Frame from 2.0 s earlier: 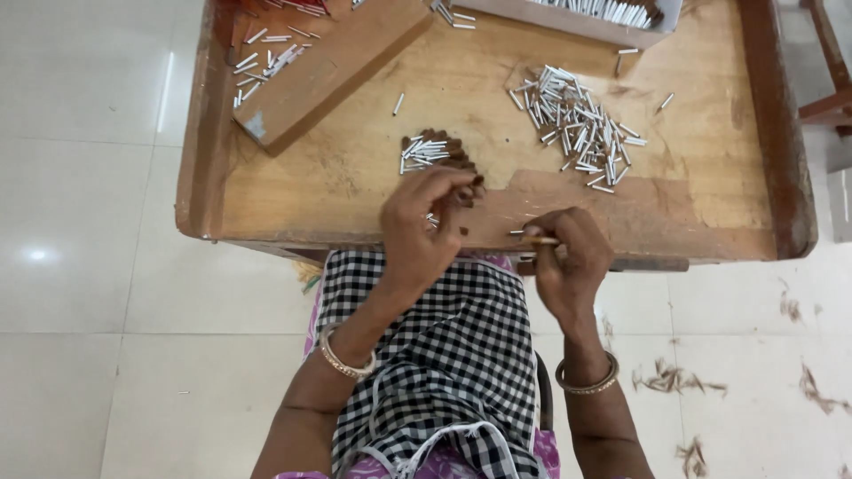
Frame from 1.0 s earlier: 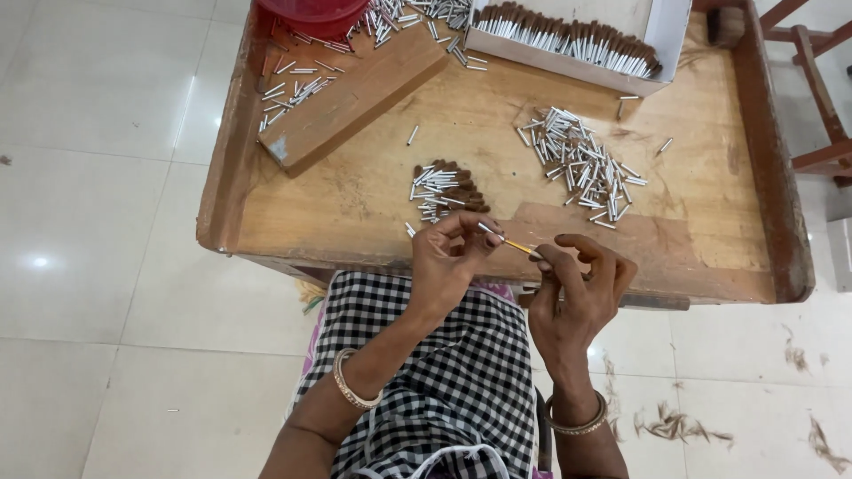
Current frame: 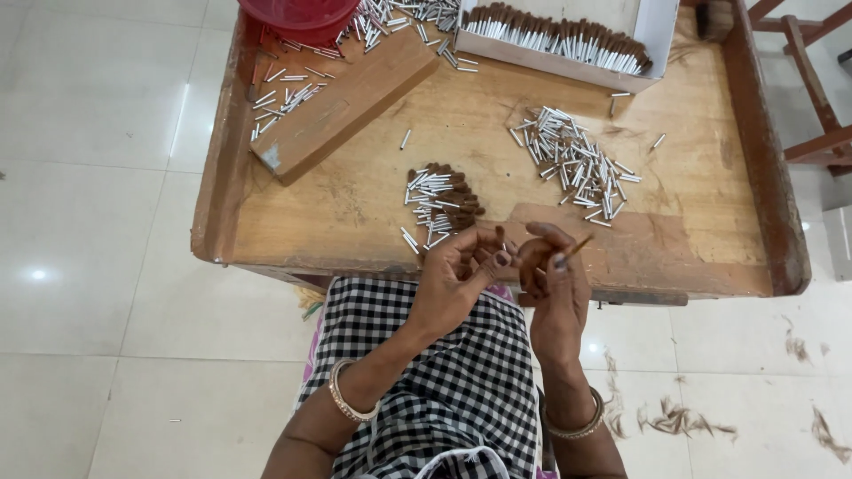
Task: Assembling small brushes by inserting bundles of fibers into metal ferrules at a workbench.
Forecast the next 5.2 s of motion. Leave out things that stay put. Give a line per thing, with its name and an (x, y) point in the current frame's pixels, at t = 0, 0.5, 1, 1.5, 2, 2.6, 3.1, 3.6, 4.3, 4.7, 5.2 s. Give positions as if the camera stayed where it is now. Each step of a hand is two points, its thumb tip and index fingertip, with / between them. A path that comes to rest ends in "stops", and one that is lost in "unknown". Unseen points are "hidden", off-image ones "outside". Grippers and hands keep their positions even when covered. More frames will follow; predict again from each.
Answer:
thin yellow-tipped stick tool: (572, 250) (539, 251) (548, 215) (583, 226) (544, 236) (612, 274) (552, 268) (508, 216) (530, 247) (528, 255) (524, 259)
metal ferrule with brown bristles: (503, 245) (485, 217) hidden hidden hidden hidden hidden hidden hidden hidden hidden
metal ferrule with brown bristles: hidden hidden (517, 222) (533, 224) (504, 218) (528, 253) (513, 243) hidden hidden hidden hidden
left hand: (509, 261)/(512, 250) (476, 225)/(488, 213) (516, 233)/(517, 205) (522, 224)/(530, 212) (511, 221)/(511, 214) (520, 260)/(530, 252) (513, 252)/(520, 248) (465, 224)/(477, 200) (495, 230)/(494, 226) (500, 240)/(499, 235) (496, 243)/(496, 241)
right hand: (559, 258)/(534, 233) (558, 251)/(551, 241) (543, 222)/(533, 205) (546, 225)/(566, 202) (568, 247)/(555, 237) (540, 246)/(539, 242) (520, 257)/(522, 245) (528, 242)/(519, 228) (556, 257)/(541, 244) (551, 265)/(539, 249) (552, 273)/(538, 252)

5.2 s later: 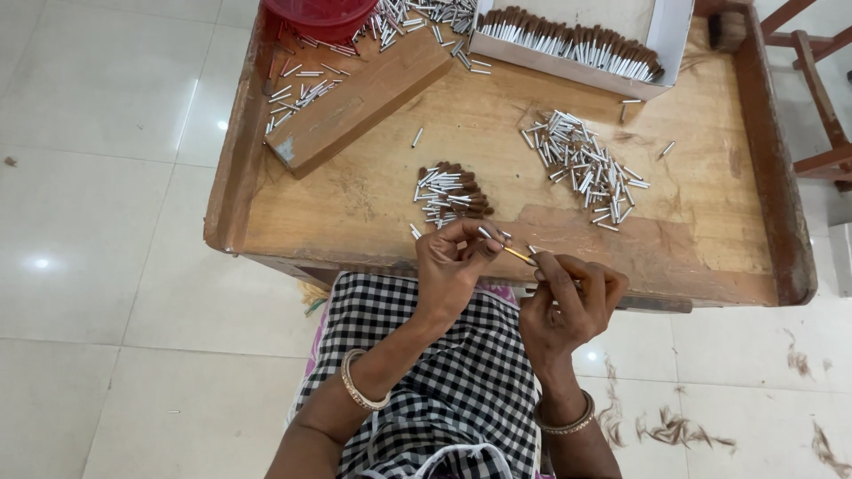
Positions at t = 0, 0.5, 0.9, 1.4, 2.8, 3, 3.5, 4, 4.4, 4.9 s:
thin yellow-tipped stick tool: (527, 259) (527, 259) (561, 266) (608, 275) (542, 247) (534, 257) (536, 254) (583, 278) (529, 284) (548, 232)
metal ferrule with brown bristles: (489, 236) (493, 240) (503, 241) (523, 264) (503, 243) (493, 233) (505, 237) (520, 269) (504, 253) hidden
metal ferrule with brown bristles: (505, 234) (505, 234) (505, 234) (505, 234) (505, 234) (505, 234) (505, 234) (505, 234) (505, 234) (521, 242)
left hand: (500, 243)/(499, 240) (507, 244)/(503, 241) (503, 250)/(506, 239) (513, 277)/(526, 258) (509, 254)/(516, 246) (502, 242)/(501, 238) (494, 239)/(500, 228) (506, 271)/(522, 262) (504, 257)/(510, 258) (510, 249)/(509, 227)
right hand: (554, 274)/(542, 253) (547, 276)/(535, 252) (552, 257)/(544, 248) (547, 253)/(538, 257) (555, 261)/(559, 243) (555, 266)/(544, 257) (542, 260)/(532, 258) (536, 257)/(534, 255) (511, 260)/(522, 264) (525, 244)/(522, 236)

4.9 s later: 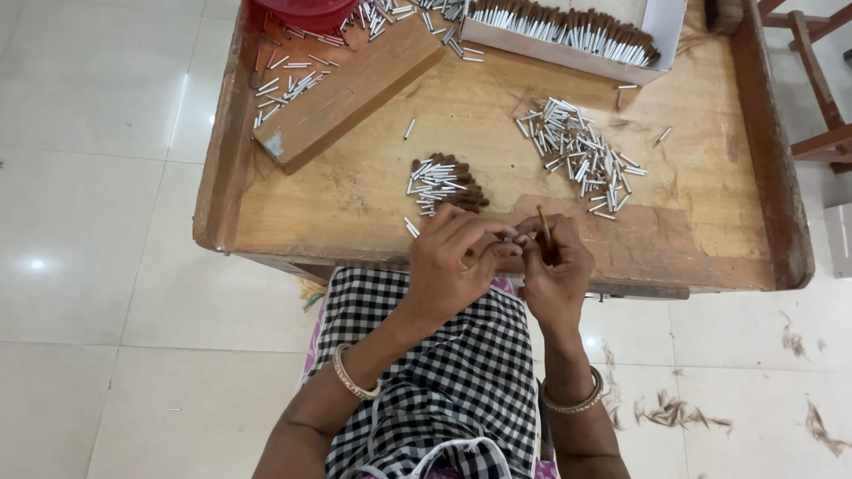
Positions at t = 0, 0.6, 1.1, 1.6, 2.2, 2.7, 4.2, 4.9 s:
thin yellow-tipped stick tool: (545, 226) (526, 253) (583, 267) (570, 203) (559, 143) (575, 218) (550, 243) (529, 250)
metal ferrule with brown bristles: (516, 238) (485, 235) (514, 249) (495, 249) hidden hidden hidden hidden
metal ferrule with brown bristles: hidden hidden hidden hidden hidden (548, 220) (493, 222) (485, 228)
left hand: (506, 245)/(505, 222) (499, 243)/(496, 238) (501, 256)/(511, 248) (497, 254)/(504, 253) (437, 186)/(449, 167) (546, 224)/(541, 206) (508, 233)/(507, 226) (494, 237)/(494, 231)
right hand: (522, 239)/(518, 231) (551, 265)/(535, 254) (543, 250)/(533, 235) (529, 260)/(522, 233) (563, 162)/(569, 141) (558, 220)/(557, 209) (550, 247)/(544, 244) (551, 256)/(537, 247)

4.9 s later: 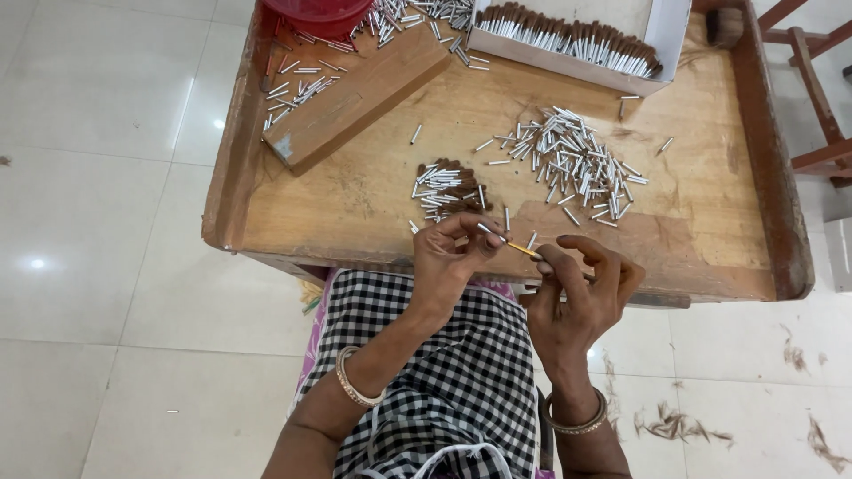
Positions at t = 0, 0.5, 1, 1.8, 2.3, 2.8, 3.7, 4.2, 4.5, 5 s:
thin yellow-tipped stick tool: (534, 254) (533, 259) (524, 261) (603, 277) (587, 249) (520, 303) (577, 255) (542, 258) (539, 259) hidden
metal ferrule with brown bristles: (490, 232) (489, 240) (487, 241) (526, 264) (517, 251) (500, 255) hidden hidden hidden hidden
metal ferrule with brown bristles: (531, 241) (531, 241) (531, 241) (531, 241) (531, 241) (531, 241) (535, 254) (499, 235) (498, 238) (517, 238)
left hand: (499, 240)/(499, 234) (502, 247)/(501, 242) (504, 247)/(501, 242) (519, 272)/(524, 260) (506, 258)/(515, 248) (505, 274)/(505, 270) (526, 253)/(527, 246) (507, 243)/(505, 233) (510, 245)/(507, 238) (503, 246)/(511, 234)
right hand: (556, 260)/(542, 250) (554, 264)/(544, 254) (544, 265)/(534, 254) (538, 254)/(538, 259) (545, 250)/(530, 241) (509, 257)/(518, 267) (548, 258)/(548, 240) (563, 270)/(548, 257) (560, 270)/(546, 259) (541, 255)/(541, 240)

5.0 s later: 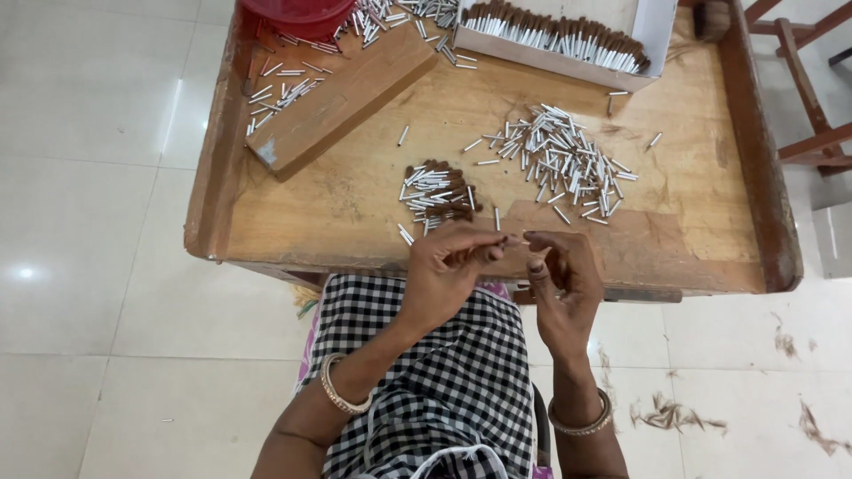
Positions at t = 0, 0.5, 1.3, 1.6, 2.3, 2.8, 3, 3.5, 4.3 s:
thin yellow-tipped stick tool: hidden hidden (514, 257) (534, 253) (552, 255) (573, 275) (546, 261) (491, 233) (516, 249)
metal ferrule with brown bristles: (497, 217) (497, 217) (510, 239) (485, 232) (501, 239) (512, 256) (502, 250) hidden hidden
left hand: (494, 246)/(502, 235) (506, 260)/(511, 255) (486, 243)/(501, 227) (496, 241)/(495, 234) (492, 247)/(499, 236) (495, 262)/(507, 247) (500, 257)/(508, 252) (430, 199)/(449, 176) (486, 235)/(486, 233)
right hand: (532, 255)/(532, 239) (547, 265)/(532, 238) (536, 241)/(525, 230) (550, 256)/(540, 249) (529, 254)/(528, 245) (531, 251)/(522, 247) (514, 266)/(512, 255) (493, 244)/(495, 226) (538, 255)/(524, 246)

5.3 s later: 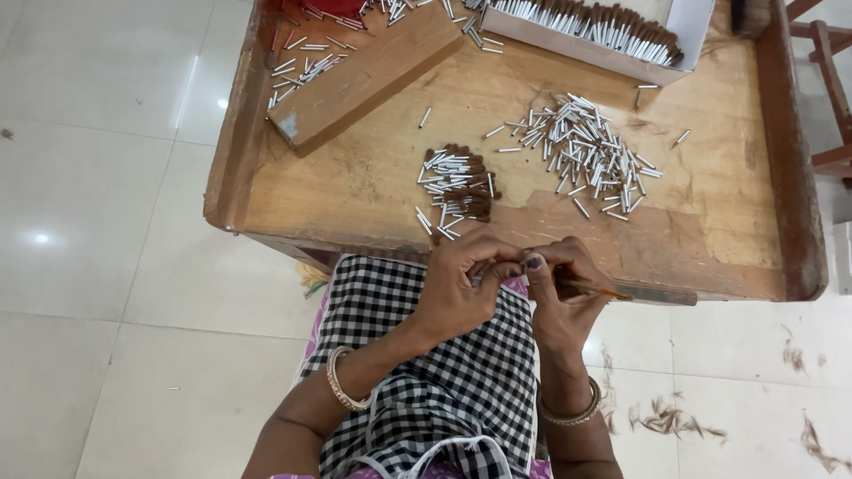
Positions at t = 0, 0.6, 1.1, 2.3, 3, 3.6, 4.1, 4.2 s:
thin yellow-tipped stick tool: (596, 290) (541, 229) (505, 190) (514, 231) (592, 252) (600, 206) (572, 253) (556, 245)
metal ferrule with brown bristles: (522, 261) (506, 242) hidden hidden hidden hidden hidden hidden
metal ferrule with brown bristles: hidden hidden (490, 189) (481, 215) (511, 245) hidden hidden hidden
metal ferrule with brown bristles: hidden hidden hidden hidden hidden (583, 205) (529, 238) (504, 220)
left hand: (510, 268)/(522, 258) (508, 254)/(519, 249) (442, 186)/(458, 161) (490, 218)/(486, 211) (508, 249)/(516, 242) (453, 183)/(471, 165) (523, 230)/(524, 227) (511, 224)/(510, 218)
right hand: (532, 255)/(531, 257) (510, 256)/(513, 248) (497, 205)/(512, 200) (534, 235)/(524, 227) (553, 234)/(529, 234) (597, 226)/(609, 208) (550, 246)/(565, 230) (567, 250)/(554, 246)

